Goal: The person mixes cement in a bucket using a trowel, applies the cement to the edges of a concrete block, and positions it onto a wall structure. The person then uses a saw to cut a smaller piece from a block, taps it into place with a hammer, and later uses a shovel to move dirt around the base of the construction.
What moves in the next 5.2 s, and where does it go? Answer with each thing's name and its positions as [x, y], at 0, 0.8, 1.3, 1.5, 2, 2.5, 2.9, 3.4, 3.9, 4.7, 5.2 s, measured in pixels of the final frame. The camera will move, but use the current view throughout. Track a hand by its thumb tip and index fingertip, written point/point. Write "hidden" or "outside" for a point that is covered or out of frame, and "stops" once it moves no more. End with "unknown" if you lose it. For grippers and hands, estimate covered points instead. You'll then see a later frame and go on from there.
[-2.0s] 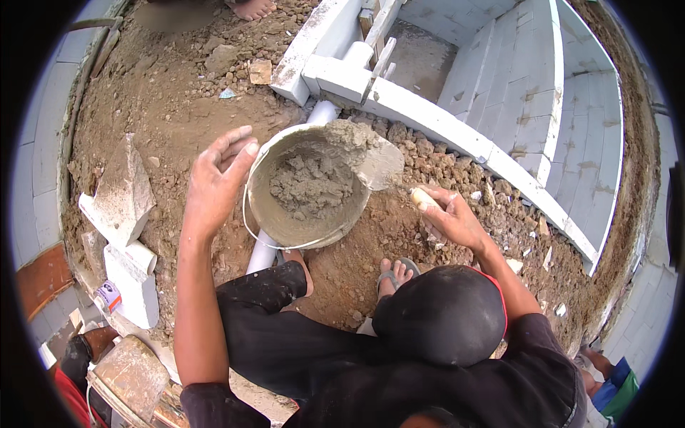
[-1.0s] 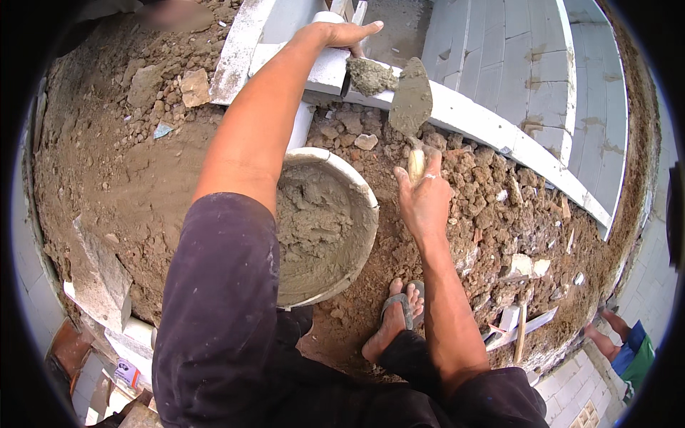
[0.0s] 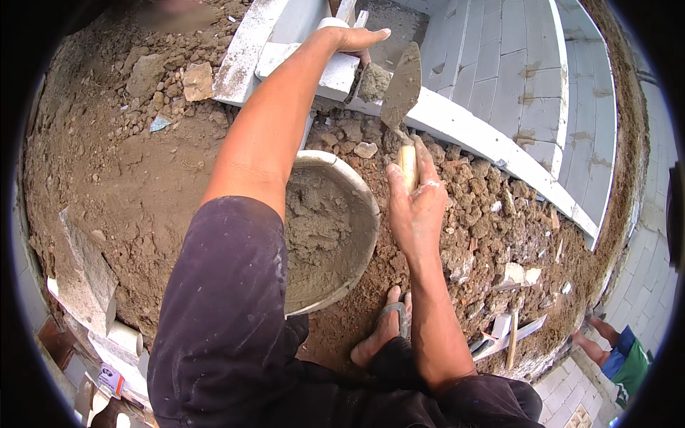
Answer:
wooden-handled trowel: [401, 107] [368, 112] [402, 109] [371, 105] [363, 108] [386, 111] [393, 135] [368, 124] [407, 150] [328, 265] [317, 182]
white cement bucket: [323, 231] [323, 231] [323, 231] [323, 231] [323, 231] [323, 231] [323, 231] [323, 231] [323, 231] [293, 235] [287, 239]
left hand: [391, 37]/[365, 63] [398, 35]/[366, 61] [394, 35]/[371, 65] [393, 34]/[371, 64] [393, 30]/[369, 59] [377, 15]/[360, 51] [371, 41]/[340, 56] [368, 52]/[335, 57] [273, 36]/[269, 26] [232, 223]/[248, 226] [228, 231]/[232, 220]
right hand: [397, 165]/[416, 140] [374, 166]/[394, 138] [399, 168]/[420, 142] [379, 163]/[399, 137] [381, 163]/[398, 137] [418, 162]/[423, 135] [415, 188]/[424, 173] [380, 153]/[390, 152] [450, 192]/[453, 173] [327, 274]/[346, 263] [351, 197]/[392, 203]

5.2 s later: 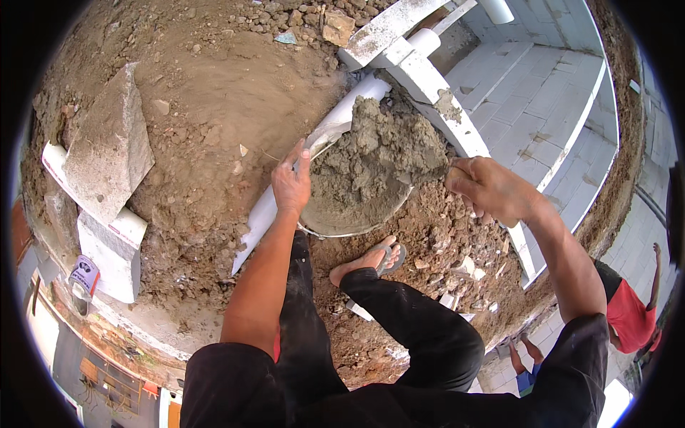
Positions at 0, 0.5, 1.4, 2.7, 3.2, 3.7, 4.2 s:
wooden-handled trowel: [425, 158] [405, 108] [430, 168] [437, 110] [407, 102] [378, 164] outside
white cement bucket: [355, 177] [358, 177] [379, 187] [351, 174] [338, 174] [325, 170] [375, 202]
left hand: [306, 151]/[299, 142] [313, 149]/[308, 143] [358, 160]/[340, 140] [296, 168]/[290, 167] [291, 169]/[286, 174] [279, 188]/[260, 192] [405, 219]/[394, 231]
right hand: [448, 178]/[456, 188] [419, 128]/[426, 135] [472, 201]/[474, 187] [442, 154]/[450, 144] [426, 133]/[426, 130] [425, 195]/[426, 187] [416, 198]/[413, 184]

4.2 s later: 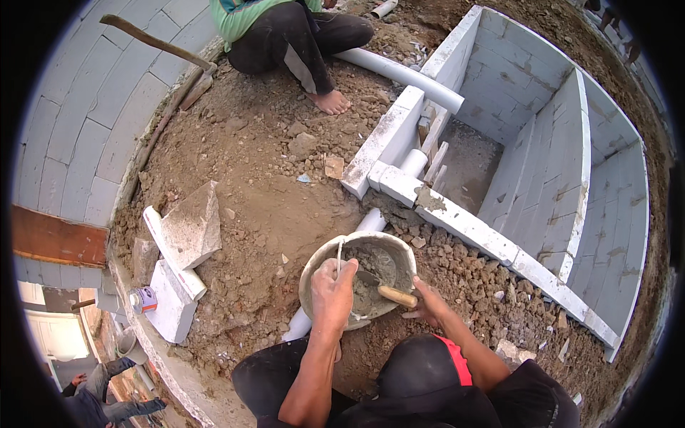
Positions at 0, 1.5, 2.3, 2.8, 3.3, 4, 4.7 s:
white cement bucket: [360, 278] [347, 125] stops
left hand: [349, 260]/[348, 275] [218, 377]/[236, 370] [342, 315]/[327, 300] [337, 312]/[323, 295] [326, 316]/[312, 300] [306, 323]/[290, 308] [323, 308]/[311, 294]
right hand: [407, 279]/[409, 274] [535, 332]/[535, 327] [422, 265]/[425, 227] [230, 416]/[188, 342] [247, 392]/[231, 366] [281, 383]/[264, 342] [439, 347]/[441, 325]

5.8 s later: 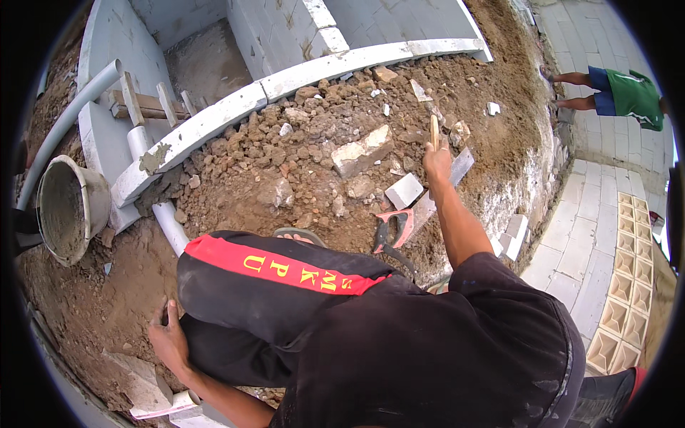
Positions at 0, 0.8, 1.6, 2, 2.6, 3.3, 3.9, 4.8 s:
wooden-handled hammer: [435, 133] [421, 143] [421, 143] [421, 143] [421, 143] [421, 143] [421, 143] hidden
red-handled hand saw: [425, 207] [425, 207] [422, 204] [451, 178] [462, 181] stops
small white block offcut: [404, 192] [422, 181] [449, 133] [449, 133] [449, 133] [449, 133] [449, 133] hidden
left hand: [170, 301]/[163, 300] [171, 303]/[163, 297] [174, 307]/[163, 305] [168, 325]/[163, 323] [257, 419]/[235, 394] outside/[209, 414] outside [542, 380]/[539, 354]
right hand: [427, 146]/[435, 148] [413, 194]/[445, 151] [373, 225]/[391, 206] [446, 205]/[450, 198] [399, 368]/[403, 348] outside [344, 390]/[342, 341] [515, 144]/[483, 116]

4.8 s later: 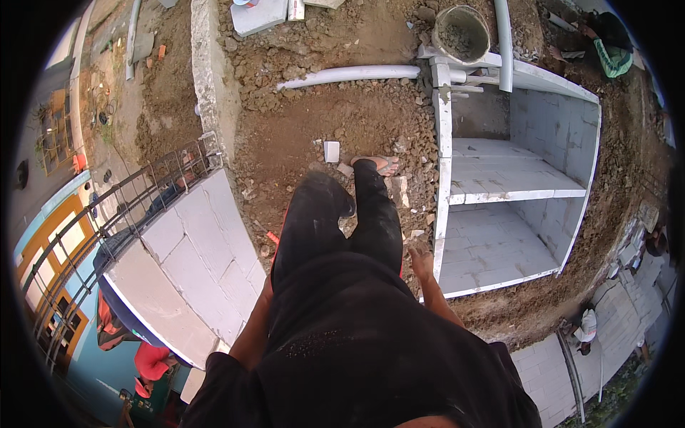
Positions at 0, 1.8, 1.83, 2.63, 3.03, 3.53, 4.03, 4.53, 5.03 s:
orange-handled chisel: [271, 235] [271, 235] [271, 235] hidden hidden hidden hidden [263, 228] [300, 153]
red brick fragment: [346, 169] [346, 169] [346, 169] [354, 120] [356, 84] stops
oblong dirty rubble chunk: [400, 192] [400, 192] [400, 192] [400, 192] [399, 133] [372, 86] stops
left hand: [290, 264]/[296, 265] [297, 227]/[297, 228] [297, 217]/[296, 217] [351, 121]/[347, 110] [330, 125]/[318, 110] [268, 183]/[251, 182] [274, 222]/[259, 231] [270, 229]/[262, 237] [295, 152]/[302, 152]
right hand: [413, 248]/[422, 239] [429, 263]/[437, 259] [427, 259]/[436, 255] [402, 203]/[419, 203] [393, 137]/[405, 143] [387, 168]/[409, 162] [370, 94]/[381, 86] [385, 102]/[387, 98] [345, 135]/[344, 116]

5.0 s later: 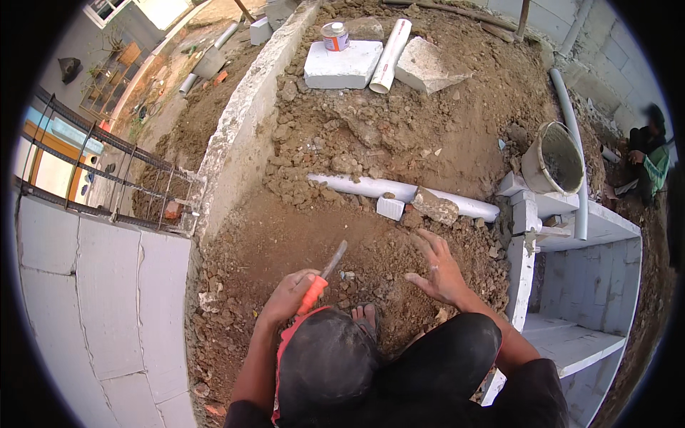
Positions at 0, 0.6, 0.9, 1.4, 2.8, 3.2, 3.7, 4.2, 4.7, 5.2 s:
orange-handled chisel: [322, 278] [463, 427] outside outside outside outside outside hidden hidden hidden
left hand: [311, 275]/[321, 280] [469, 289]/[465, 274] [452, 290]/[450, 276] [477, 294]/[470, 269] [489, 268]/[482, 248] [498, 285]/[493, 264] [484, 299]/[495, 284] [445, 367]/[450, 351] outside/[400, 402] outside
right hand: [409, 273]/[418, 240] [449, 421]/[437, 418] outside outside [412, 425]/[411, 423] outside outside outside/[501, 425] outside outside

